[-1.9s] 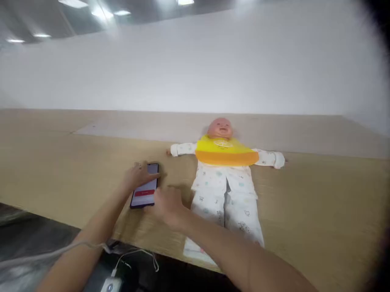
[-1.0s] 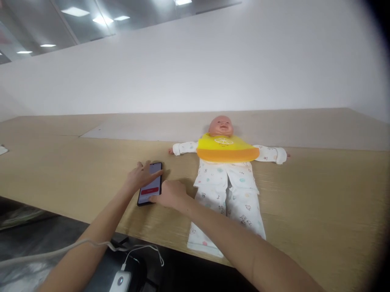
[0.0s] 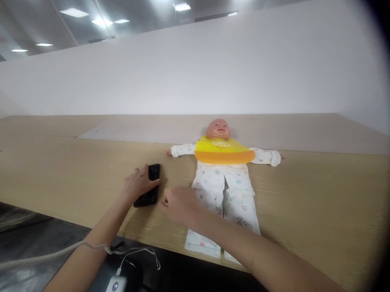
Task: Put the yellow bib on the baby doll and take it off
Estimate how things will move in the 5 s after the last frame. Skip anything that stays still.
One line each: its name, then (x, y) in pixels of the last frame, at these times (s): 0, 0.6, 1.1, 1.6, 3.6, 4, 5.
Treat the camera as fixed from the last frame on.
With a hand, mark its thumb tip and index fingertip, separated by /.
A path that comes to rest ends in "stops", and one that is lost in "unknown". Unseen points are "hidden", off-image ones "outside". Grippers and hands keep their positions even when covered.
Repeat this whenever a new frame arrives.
black smartphone: (148, 186) (128, 187) stops
baby doll in white pajamas: (223, 178) (223, 178) (223, 178) (223, 178) (223, 178) (223, 178) (220, 194)
left hand: (160, 178)/(147, 166) (140, 178)/(130, 168) unknown
right hand: (163, 203)/(169, 206) (261, 187)/(266, 199) (262, 186)/(263, 193) (261, 187)/(261, 193) (282, 238)/(282, 245) (264, 165)/(262, 167) (228, 129)/(225, 133)

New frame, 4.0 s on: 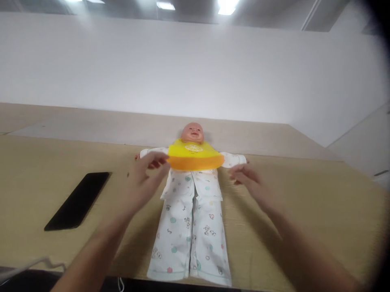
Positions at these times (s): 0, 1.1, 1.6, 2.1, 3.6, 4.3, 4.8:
baby doll in white pajamas: (193, 185) (193, 201) (192, 199) (192, 231) hidden hidden (193, 256)
yellow bib with orange pocket: (195, 157) (195, 157) (194, 160) (193, 189) hidden hidden (196, 228)
left hand: (168, 162)/(168, 161) (179, 130)/(185, 139) (178, 119)/(190, 129) (179, 139)/(188, 141) unknown
right hand: (231, 173)/(230, 174) (202, 135)/(200, 139) (207, 129)/(201, 132) (208, 144)/(205, 141) unknown

